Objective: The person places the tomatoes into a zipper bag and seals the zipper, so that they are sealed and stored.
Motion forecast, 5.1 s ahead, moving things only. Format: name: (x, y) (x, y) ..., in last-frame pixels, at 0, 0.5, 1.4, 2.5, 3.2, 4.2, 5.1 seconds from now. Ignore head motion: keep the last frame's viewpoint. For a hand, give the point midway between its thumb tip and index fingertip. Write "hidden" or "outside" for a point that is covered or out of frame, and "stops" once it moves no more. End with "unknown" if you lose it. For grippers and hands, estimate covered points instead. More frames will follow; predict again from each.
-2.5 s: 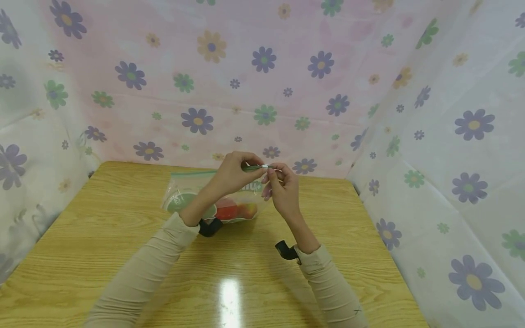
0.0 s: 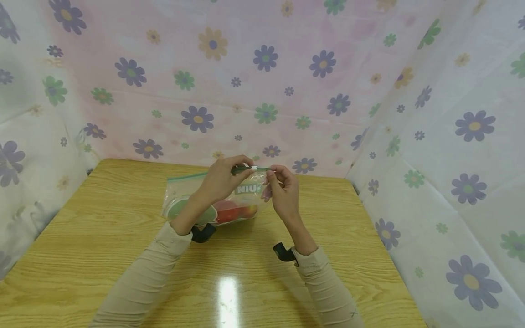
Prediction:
clear zipper bag with dinosaur print holding tomatoes: (217, 200) (217, 201) (217, 199) (216, 197) (216, 195) (223, 193) (222, 191)
left hand: (259, 170) (256, 172) (251, 170) (242, 169) (228, 165) (192, 162) (182, 159)
right hand: (272, 172) (270, 174) (270, 173) (274, 174) (277, 174) (281, 173) (283, 174)

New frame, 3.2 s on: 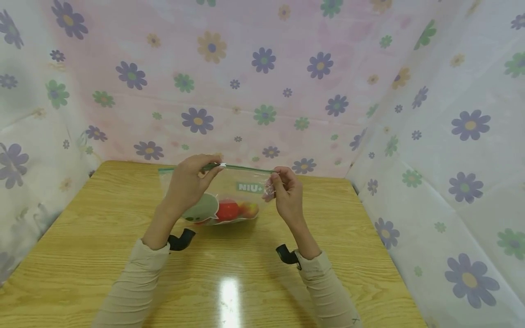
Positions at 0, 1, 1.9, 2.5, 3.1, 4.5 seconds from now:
clear zipper bag with dinosaur print holding tomatoes: (216, 195) (222, 193) (222, 191) (223, 194) (225, 195) (232, 218)
left hand: (227, 165) (192, 162) (182, 160) (183, 165) (173, 164) (192, 162)
right hand: (276, 174) (279, 173) (281, 174) (283, 175) (287, 175) (288, 168)

